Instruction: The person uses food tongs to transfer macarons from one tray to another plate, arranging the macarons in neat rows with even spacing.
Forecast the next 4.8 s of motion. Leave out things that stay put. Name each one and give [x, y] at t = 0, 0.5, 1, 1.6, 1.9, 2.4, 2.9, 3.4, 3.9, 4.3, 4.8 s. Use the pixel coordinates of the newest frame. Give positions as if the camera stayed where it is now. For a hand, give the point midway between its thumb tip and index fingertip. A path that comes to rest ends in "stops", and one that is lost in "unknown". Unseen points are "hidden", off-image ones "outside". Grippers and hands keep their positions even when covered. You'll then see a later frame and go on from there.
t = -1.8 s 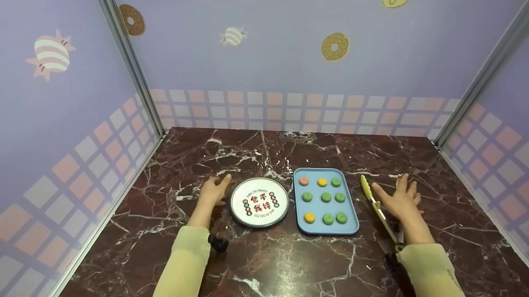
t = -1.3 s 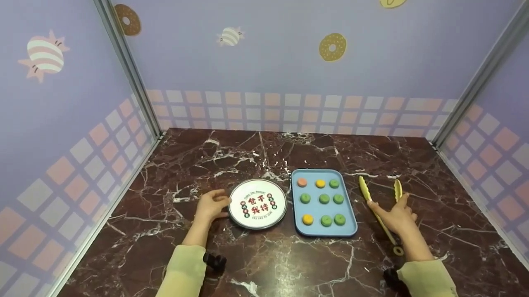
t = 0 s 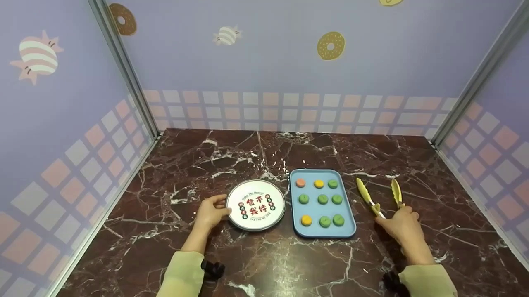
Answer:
yellow food tongs: [388, 210] [389, 207] [388, 201] [361, 189] [340, 190] [328, 191] [327, 191] [327, 191] [326, 190] [322, 190] [306, 194]
pink macaron: [300, 183] [300, 183] [300, 183] [300, 183] [300, 183] [300, 183] [300, 183] [300, 182] [299, 180] [293, 180] [277, 184]
right hand: [388, 212] [387, 209] [387, 202] [357, 188] [338, 189] [327, 190] [325, 194] [325, 195] [324, 193] [320, 194] [306, 197]

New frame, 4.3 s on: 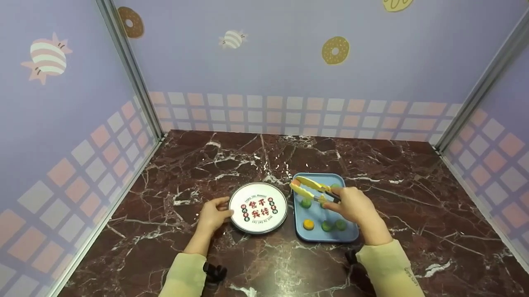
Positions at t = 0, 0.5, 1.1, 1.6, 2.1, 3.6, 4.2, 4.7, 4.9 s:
yellow food tongs: [325, 194] [309, 198] [283, 204] [275, 205] [274, 205] [295, 201] [330, 194] [343, 193] [344, 194]
pink macaron: [296, 183] [280, 187] [253, 196] [245, 199] stops
right hand: [322, 198] [308, 201] [282, 204] [273, 206] [272, 205] [298, 205] [328, 194] [339, 195] [343, 198]

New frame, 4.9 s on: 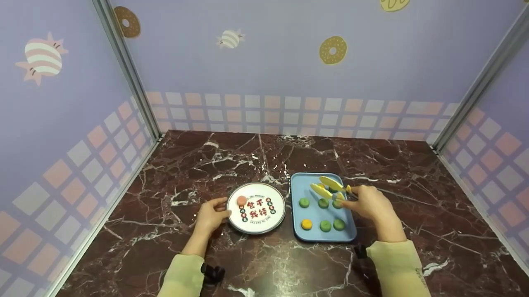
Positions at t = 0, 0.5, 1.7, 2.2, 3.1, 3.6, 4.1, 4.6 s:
yellow food tongs: [342, 194] [342, 194] [342, 195] [337, 194] [308, 198] [288, 199] [282, 200] [282, 200]
yellow macaron: [320, 187] [320, 187] [318, 187] [311, 185] [280, 193] [261, 195] [255, 197] [254, 198]
right hand: [340, 198] [340, 195] [338, 196] [334, 195] [305, 200] [288, 202] [281, 200] [281, 199]

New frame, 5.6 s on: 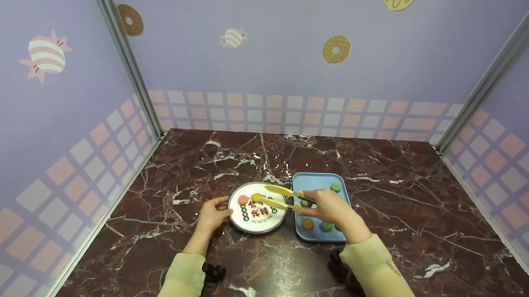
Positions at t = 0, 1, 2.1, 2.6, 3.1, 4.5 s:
yellow food tongs: [295, 200] [349, 188] [359, 194] [359, 194] [357, 194] [325, 196]
green macaron: [336, 188] [336, 188] [336, 188] [335, 187] [333, 186] [297, 188]
right hand: [296, 204] [345, 190] [354, 198] [355, 199] [352, 197] [324, 199]

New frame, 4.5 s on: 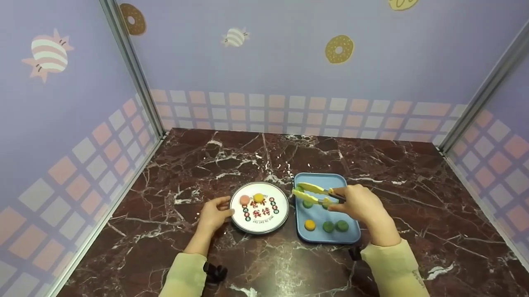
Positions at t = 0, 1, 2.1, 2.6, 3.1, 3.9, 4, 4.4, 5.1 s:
yellow food tongs: [327, 197] [299, 197] [298, 197] [303, 197] [324, 200] [340, 207] stops
green macaron: [299, 189] [272, 192] [271, 194] stops
right hand: [327, 199] [297, 196] [299, 202] [302, 199] [323, 200] [340, 206] stops

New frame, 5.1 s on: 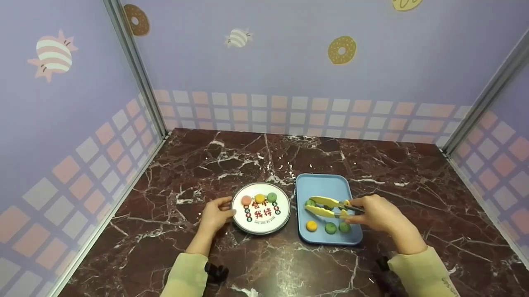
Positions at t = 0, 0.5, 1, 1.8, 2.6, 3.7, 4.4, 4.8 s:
yellow food tongs: [343, 210] [341, 208] [329, 207] [294, 208] [279, 209] [281, 207] [320, 205] [342, 209]
green macaron: [311, 203] [308, 201] [295, 201] [260, 206] [246, 210] stops
right hand: [342, 209] [341, 207] [330, 206] [294, 210] [280, 212] [283, 207] [320, 205] [343, 209]

